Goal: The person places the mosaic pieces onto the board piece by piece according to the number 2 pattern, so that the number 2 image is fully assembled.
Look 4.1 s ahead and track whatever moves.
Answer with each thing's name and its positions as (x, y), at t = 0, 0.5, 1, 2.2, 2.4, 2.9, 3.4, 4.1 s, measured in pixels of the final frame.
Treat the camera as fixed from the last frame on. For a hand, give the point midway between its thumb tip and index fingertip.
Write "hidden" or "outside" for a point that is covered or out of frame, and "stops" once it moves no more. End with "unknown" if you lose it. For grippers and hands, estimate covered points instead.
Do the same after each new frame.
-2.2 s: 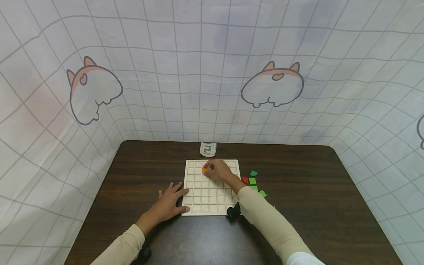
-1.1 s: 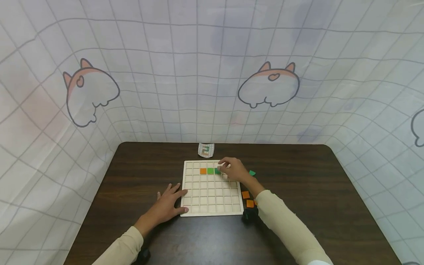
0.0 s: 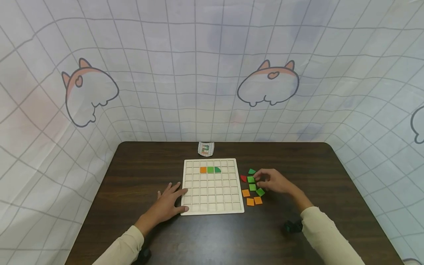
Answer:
light green square tile: (260, 192) (260, 192) (261, 192) (261, 192) (261, 191) (261, 189) (260, 187) (253, 183)
right hand: (253, 179) (257, 189) (257, 191) (257, 190) (257, 190) (257, 188) (255, 185) (249, 183)

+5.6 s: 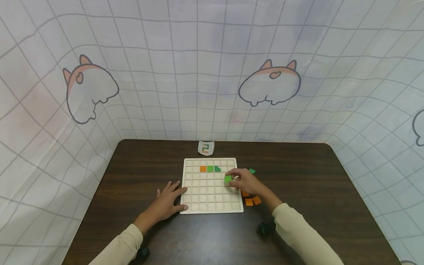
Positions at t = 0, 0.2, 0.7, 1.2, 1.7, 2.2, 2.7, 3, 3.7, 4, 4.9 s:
light green square tile: (228, 179) (226, 178) (222, 175) (219, 174) stops
right hand: (225, 178) (223, 177) (219, 174) (217, 173) (216, 173) (215, 173) (216, 173) (216, 174) (216, 174) (217, 173) (249, 167)

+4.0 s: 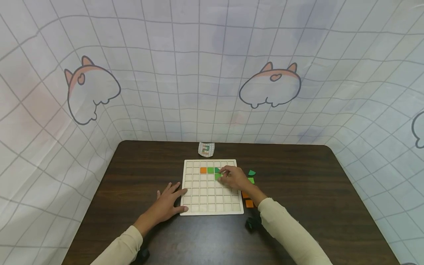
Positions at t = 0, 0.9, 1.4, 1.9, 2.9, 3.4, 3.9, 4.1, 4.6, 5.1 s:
right hand: (218, 174) (249, 168) (250, 170) (249, 169) stops

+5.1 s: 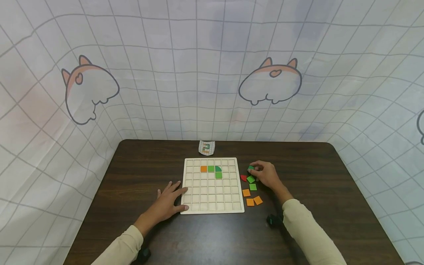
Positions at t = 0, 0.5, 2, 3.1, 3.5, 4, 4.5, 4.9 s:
dark green quarter-circle tile: (250, 168) (247, 170) (225, 180) (219, 180) stops
right hand: (247, 167) (243, 168) (223, 178) (217, 179) stops

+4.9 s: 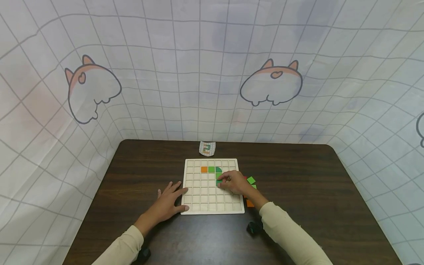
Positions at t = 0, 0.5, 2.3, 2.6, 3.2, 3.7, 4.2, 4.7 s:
light green square tile: (251, 180) (251, 180) (251, 180) (251, 180) (251, 180) (250, 176) (249, 174) (244, 173)
right hand: (217, 181) (224, 172) (248, 177) (248, 178) (247, 179) (247, 175) (246, 173) (241, 172)

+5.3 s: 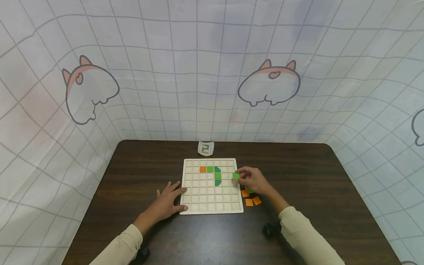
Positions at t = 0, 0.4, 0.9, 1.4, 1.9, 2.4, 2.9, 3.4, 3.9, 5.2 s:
light green square tile: (236, 176) (229, 179) (223, 181) (218, 181) (214, 182) (213, 182) stops
right hand: (235, 175) (228, 177) (221, 180) (217, 179) (213, 180) (211, 181) (210, 180) (209, 181) (209, 181) (216, 176)

